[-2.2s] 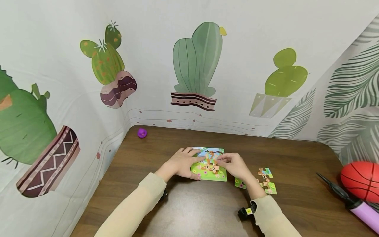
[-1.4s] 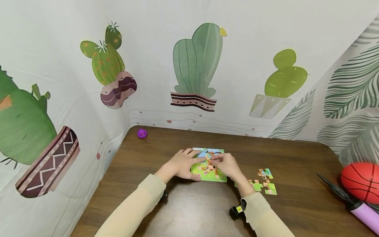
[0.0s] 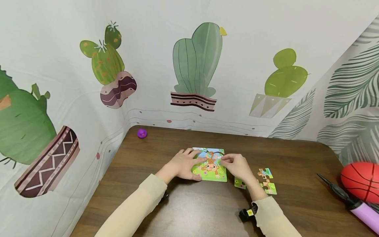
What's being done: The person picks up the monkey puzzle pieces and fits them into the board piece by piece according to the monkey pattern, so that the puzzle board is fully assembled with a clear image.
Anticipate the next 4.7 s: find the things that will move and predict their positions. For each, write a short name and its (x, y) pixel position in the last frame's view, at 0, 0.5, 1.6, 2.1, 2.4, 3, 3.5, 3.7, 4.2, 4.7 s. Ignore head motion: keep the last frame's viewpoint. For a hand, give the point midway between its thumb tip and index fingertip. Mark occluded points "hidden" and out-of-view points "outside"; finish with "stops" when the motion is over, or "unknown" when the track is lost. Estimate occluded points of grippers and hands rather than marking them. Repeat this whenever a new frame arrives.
blue and green edge puzzle piece: (265, 173) hidden (265, 173) (265, 172) (266, 172) (267, 172) (266, 171) (264, 168) (244, 164) (226, 163)
right hand: (222, 161) (245, 161) (266, 173) (266, 173) (267, 172) (267, 171) (272, 169) (269, 166) (250, 161) (232, 160)

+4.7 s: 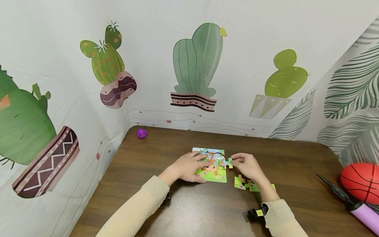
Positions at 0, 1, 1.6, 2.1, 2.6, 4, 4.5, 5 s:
right hand: (232, 161) (223, 162) (229, 161) (238, 169) (241, 181) (242, 182) (241, 180) (240, 180)

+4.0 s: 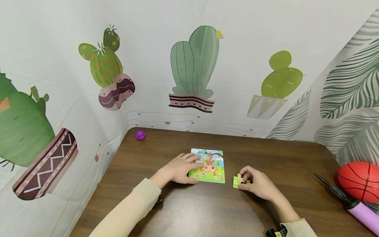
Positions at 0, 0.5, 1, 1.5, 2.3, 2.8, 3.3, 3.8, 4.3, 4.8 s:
green corner puzzle piece with flowers: (238, 182) (236, 182) (235, 181) (224, 175) (207, 171) (199, 171) stops
right hand: (240, 182) (240, 180) (238, 180) (227, 173) (211, 170) (203, 169) (201, 169) (202, 168) (204, 169) (220, 167)

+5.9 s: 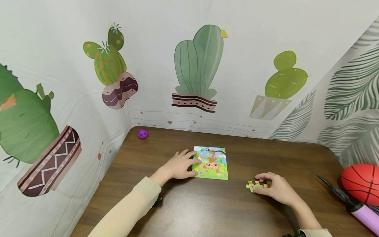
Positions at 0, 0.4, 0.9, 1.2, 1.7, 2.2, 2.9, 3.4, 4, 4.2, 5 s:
green and orange edge puzzle piece: (255, 187) (255, 187) (256, 187) (256, 186) (258, 184) (258, 182) (242, 176) (225, 172) (212, 170) stops
left hand: (201, 169) (202, 169) (205, 168) (205, 165) stops
right hand: (255, 184) (255, 188) (257, 189) (258, 189) (258, 186) (259, 180) (247, 174) (230, 168) (217, 166) stops

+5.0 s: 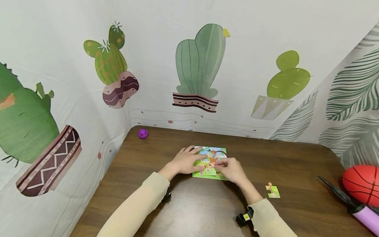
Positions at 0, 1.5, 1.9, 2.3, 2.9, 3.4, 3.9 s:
left hand: (207, 163) (209, 168) (209, 169) (209, 177) (214, 180) stops
right hand: (215, 167) (242, 167) (257, 171) (267, 180) (272, 193) (273, 193) (275, 190)

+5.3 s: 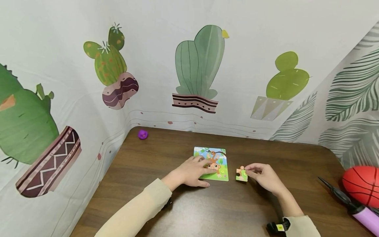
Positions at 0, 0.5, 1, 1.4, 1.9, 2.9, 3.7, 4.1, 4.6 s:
green corner puzzle piece with monkey paw: (242, 174) (226, 171) (222, 171) stops
right hand: (246, 172) (231, 169) (226, 168) (226, 168) (225, 168) (223, 174) stops

